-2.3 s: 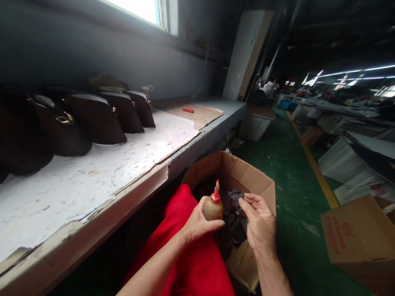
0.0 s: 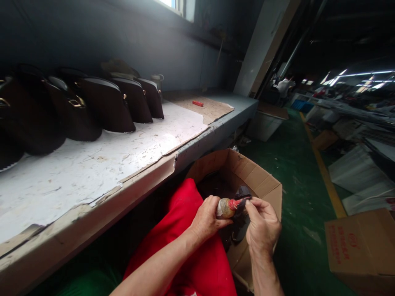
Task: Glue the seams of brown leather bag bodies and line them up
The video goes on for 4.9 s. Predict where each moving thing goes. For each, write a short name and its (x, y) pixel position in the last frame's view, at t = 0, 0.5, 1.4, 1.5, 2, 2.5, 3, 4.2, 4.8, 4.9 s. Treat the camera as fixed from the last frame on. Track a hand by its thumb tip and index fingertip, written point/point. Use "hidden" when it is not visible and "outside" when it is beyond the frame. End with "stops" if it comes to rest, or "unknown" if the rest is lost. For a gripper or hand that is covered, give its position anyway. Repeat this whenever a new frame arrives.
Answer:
glue bottle with red nozzle: (226, 208) (226, 210) (224, 212) (225, 213) (225, 212) (226, 212) (227, 213) (228, 216) (227, 221) (226, 217)
dark cloth scrap: (243, 204) (240, 205) (249, 199) (246, 198) (246, 205) (245, 207) (243, 212) (243, 218) (262, 200) (260, 200)
left hand: (232, 223)/(222, 208) (229, 222)/(222, 210) (230, 228)/(224, 213) (230, 229)/(224, 214) (231, 228)/(224, 213) (231, 229)/(224, 213) (232, 228)/(225, 212) (233, 233)/(228, 215) (234, 245)/(226, 221) (232, 239)/(225, 213)
right hand: (247, 199)/(252, 201) (246, 201)/(250, 199) (261, 192)/(266, 190) (256, 195)/(260, 194) (251, 202)/(256, 200) (248, 203)/(252, 207) (248, 204)/(249, 202) (254, 206)/(250, 213) (284, 192)/(281, 193) (284, 189)/(283, 194)

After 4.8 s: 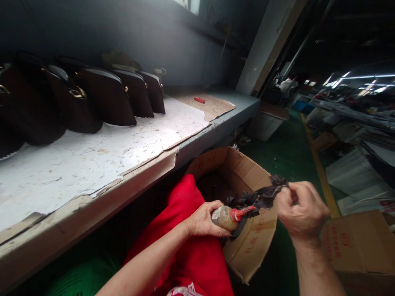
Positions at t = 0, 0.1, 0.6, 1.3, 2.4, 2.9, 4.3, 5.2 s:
glue bottle with red nozzle: (226, 217) (224, 213) (222, 208) (224, 211) (224, 210) stops
dark cloth scrap: (260, 197) (259, 197) (240, 195) (241, 190) (247, 191) (250, 196) (242, 197) (244, 198)
left hand: (232, 239)/(224, 217) (230, 234)/(223, 209) (222, 213)/(227, 193) (229, 226)/(230, 203) (231, 224)/(230, 201) (234, 224)/(230, 200) (234, 225)/(230, 199) (236, 226)/(231, 198)
right hand: (283, 190)/(280, 190) (283, 187)/(281, 191) (247, 190)/(244, 191) (251, 190)/(247, 186) (249, 188)/(257, 184) (246, 192)/(260, 197) (242, 194)/(242, 194) (250, 195)/(248, 194)

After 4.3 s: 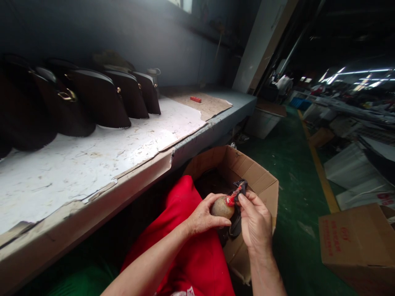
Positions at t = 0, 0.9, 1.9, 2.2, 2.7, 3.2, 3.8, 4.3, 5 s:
glue bottle with red nozzle: (223, 208) (225, 208) (225, 210) (217, 202) (222, 204) (223, 205) (224, 206) (222, 207) (217, 207)
dark cloth scrap: (239, 196) (242, 197) (241, 201) (237, 203) (237, 193) (239, 196) (238, 199) (233, 193) (233, 190)
left hand: (232, 225)/(228, 198) (235, 226)/(229, 197) (232, 226)/(230, 203) (227, 210)/(219, 194) (232, 219)/(225, 198) (232, 217)/(225, 197) (231, 219)/(226, 197) (230, 219)/(225, 200) (224, 214)/(223, 196)
right hand: (239, 194)/(240, 193) (247, 194)/(246, 193) (245, 194)/(246, 199) (240, 197)/(242, 203) (239, 190)/(238, 190) (238, 192)/(240, 191) (240, 188)/(241, 194) (236, 188)/(236, 197) (236, 182)/(238, 183)

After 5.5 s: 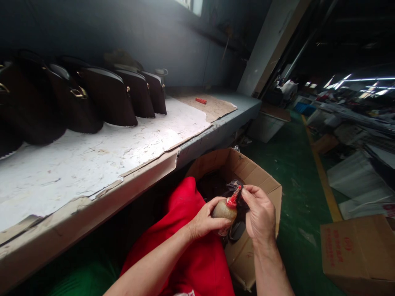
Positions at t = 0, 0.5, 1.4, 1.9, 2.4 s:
dark cloth scrap: (238, 197) (241, 200) (244, 211) (244, 208) (240, 196)
left hand: (232, 225)/(229, 205) (233, 225)/(230, 205) (237, 228)/(232, 209) (229, 218)/(226, 201) (222, 214)/(225, 204)
right hand: (242, 188)/(245, 188) (244, 191)/(246, 188) (246, 196)/(249, 201) (258, 190)/(258, 194) (245, 186)/(244, 189)

